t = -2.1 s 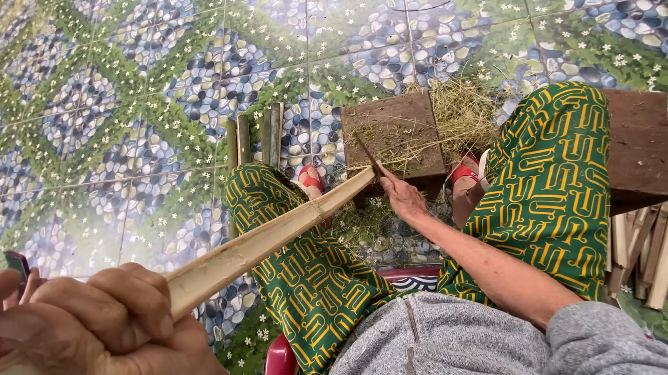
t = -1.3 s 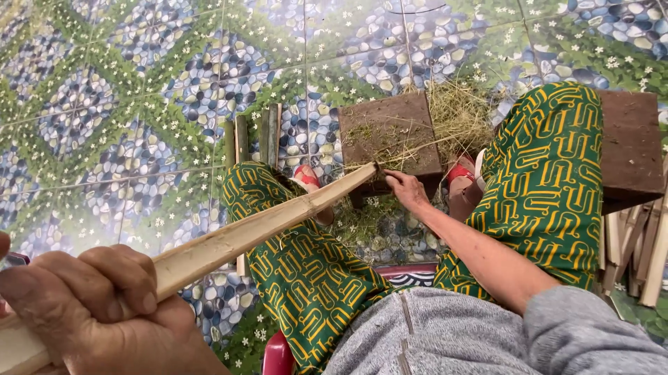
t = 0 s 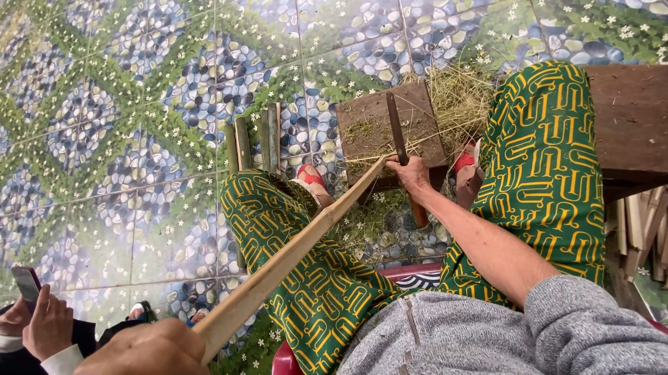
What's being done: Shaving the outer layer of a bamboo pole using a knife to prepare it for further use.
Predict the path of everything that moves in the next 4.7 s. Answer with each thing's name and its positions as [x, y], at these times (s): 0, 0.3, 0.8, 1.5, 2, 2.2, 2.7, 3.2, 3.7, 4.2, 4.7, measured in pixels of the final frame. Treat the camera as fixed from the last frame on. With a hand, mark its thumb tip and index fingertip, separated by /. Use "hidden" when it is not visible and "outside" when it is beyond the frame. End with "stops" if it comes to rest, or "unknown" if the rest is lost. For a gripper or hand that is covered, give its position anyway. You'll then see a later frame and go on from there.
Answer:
long split bamboo strip: [328, 217] [328, 226] [324, 228] [320, 218] [322, 220] [316, 217] [312, 219] [310, 215] [311, 216] [308, 218] [302, 220]
knife with wooden handle: [403, 157] [401, 155] [409, 154] [393, 160] [393, 156] [393, 162] [389, 163] [389, 179] [392, 179] [389, 182] [402, 184]
left hand: [21, 302]/[52, 276] [35, 310]/[49, 270] [73, 289]/[70, 276] [64, 289]/[59, 281] [36, 307]/[47, 278] [110, 344]/[93, 327] [88, 342]/[83, 318] [102, 323]/[75, 319] [106, 323]/[133, 368] [130, 364]/[124, 367] [108, 337]/[85, 345]
right hand: [387, 162]/[389, 160] [387, 160]/[389, 164] [395, 160]/[396, 162] [377, 168]/[380, 167] [380, 166]/[383, 170] [377, 170]/[379, 172] [377, 169]/[380, 175] [385, 182]/[388, 183] [396, 186]/[398, 189] [395, 187]/[393, 188] [404, 190]/[404, 192]

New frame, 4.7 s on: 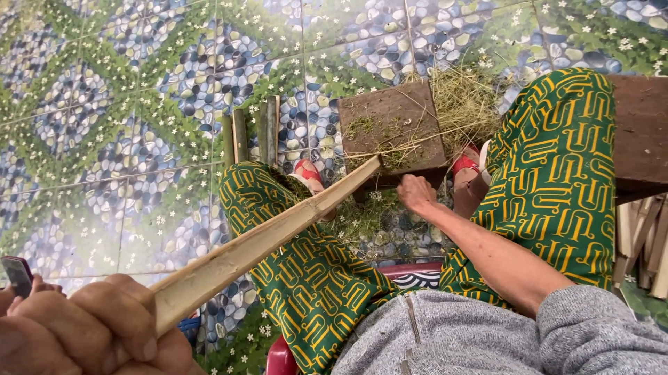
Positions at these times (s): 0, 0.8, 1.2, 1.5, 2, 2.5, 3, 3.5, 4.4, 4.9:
long split bamboo strip: [315, 207] [313, 210] [317, 208] [318, 210] [325, 226] [323, 222] [320, 216] [323, 216] [318, 203] [278, 192]
left hand: [113, 318]/[91, 325] [76, 306]/[66, 304] [135, 320]/[135, 352] [118, 286]/[135, 355] [79, 272]/[66, 321] unknown
right hand: [404, 189]/[403, 191] [392, 186]/[394, 188] [404, 190]/[402, 192] [402, 183]/[404, 187] [404, 182]/[405, 185] [414, 185]/[414, 192] [414, 190]/[407, 187] [399, 188]/[397, 190] [405, 191]/[408, 188] [392, 181]/[394, 185]

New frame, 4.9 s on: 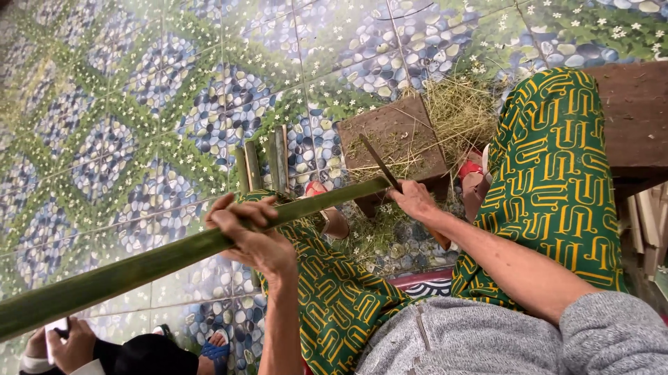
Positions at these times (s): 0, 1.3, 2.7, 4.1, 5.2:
long split bamboo strip: [273, 216] [300, 257] [318, 234] [328, 260] [332, 262]
knife with wooden handle: [397, 185] [434, 124] [457, 110] [375, 152] [368, 147]
left hand: [215, 215]/[228, 200] [287, 267]/[319, 258] [342, 228]/[327, 213] [339, 260]/[341, 242] [343, 255]/[345, 232]
right hand: [391, 193]/[395, 197] [414, 122]/[419, 130] [439, 114]/[436, 120] [382, 158]/[388, 152] [376, 145]/[382, 148]

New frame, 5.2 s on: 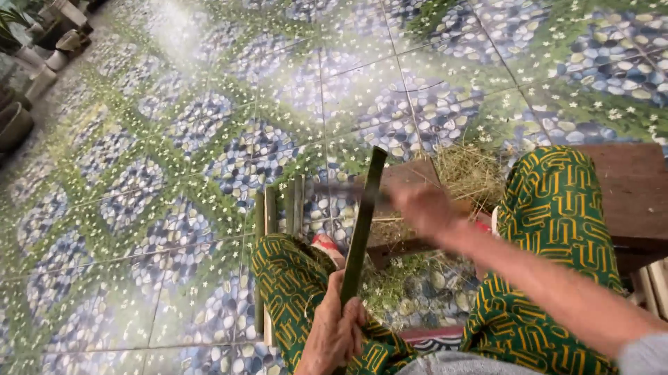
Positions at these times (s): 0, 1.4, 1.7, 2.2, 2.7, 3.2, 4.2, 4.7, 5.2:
long split bamboo strip: [347, 302] [349, 300] [345, 300] [356, 305] [351, 303] [352, 302] [365, 310] [356, 310] [353, 305]
knife with wooden handle: [384, 199] [415, 176] [378, 200] [415, 169] [399, 156] [407, 159] [421, 163] [404, 166] [392, 183]
left hand: [357, 297]/[360, 275] [361, 295]/[364, 281] [358, 292]/[357, 289] [368, 294]/[368, 286] [364, 295]/[365, 287] [366, 296]/[366, 284] [379, 302]/[377, 284] [364, 295]/[364, 286] [367, 296]/[366, 286]
right hand: [392, 198]/[397, 201] [422, 177]/[431, 181] [386, 193]/[401, 186] [427, 187]/[415, 187] [412, 166]/[417, 154] [416, 166]/[419, 168] [432, 161]/[424, 151] [420, 167]/[414, 162] [403, 184]/[396, 169]

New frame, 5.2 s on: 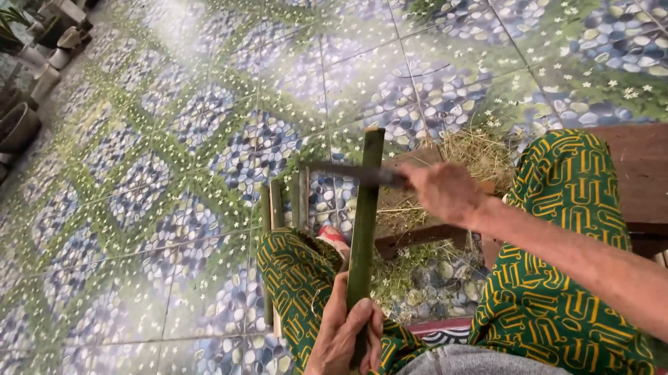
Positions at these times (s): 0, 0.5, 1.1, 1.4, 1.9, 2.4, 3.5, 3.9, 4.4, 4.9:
long split bamboo strip: [357, 304] [355, 306] [353, 307] [352, 309] [349, 306] [345, 307] [350, 279] [300, 279] [293, 275] [312, 246]
knife with wooden handle: [395, 178] [413, 140] [394, 176] [392, 155] [389, 169] [382, 178] [394, 230] [376, 214] [388, 204] [421, 186]
left hand: [370, 295]/[370, 284] [366, 299]/[364, 290] [366, 298]/[367, 286] [365, 299]/[363, 291] [362, 299]/[361, 291] [354, 299]/[363, 274] [356, 288]/[362, 269] [325, 285]/[340, 259] [303, 265]/[289, 251] [303, 248]/[306, 244]
right hand: [406, 179]/[398, 164] [420, 158]/[423, 150] [407, 167]/[411, 166] [391, 165]/[393, 155] [392, 172]/[401, 163] [395, 175]/[402, 176] [383, 240]/[368, 222] [366, 236]/[365, 227] [379, 229]/[377, 221] [408, 188]/[408, 195]

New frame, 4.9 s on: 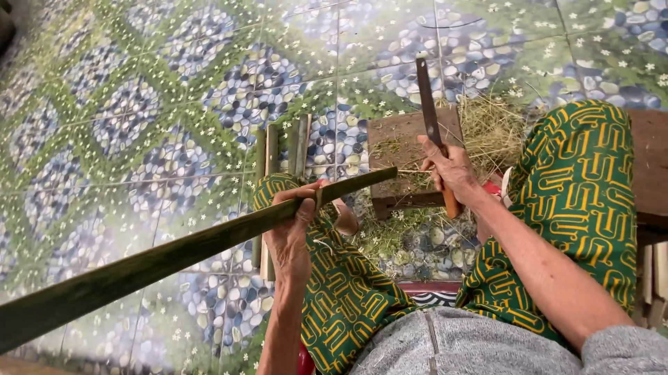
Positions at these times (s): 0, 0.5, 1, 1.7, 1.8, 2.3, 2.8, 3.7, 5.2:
long split bamboo strip: [318, 196] [314, 191] [326, 201] [347, 211] [350, 212] [351, 213] [346, 203] [313, 204] [314, 196]
knife with wooden handle: [435, 142] [422, 186] [419, 188] [421, 185] [420, 186] [409, 190] [416, 185] [412, 205] [422, 195]
left hand: [309, 197]/[311, 193] [253, 198]/[245, 187] [145, 278]/[156, 216] [190, 317]/[222, 267] [197, 319]/[225, 272] [236, 300]/[251, 290] [199, 256]/[225, 250] [148, 230]/[182, 244] [228, 225]/[211, 205]
right hand: [422, 143]/[420, 151] [417, 186]/[413, 180] [415, 187]/[413, 181] [409, 191]/[413, 182] [406, 191]/[410, 185] [396, 194]/[400, 190] [409, 181]/[409, 182] [405, 193]/[406, 205] [417, 198]/[417, 194]

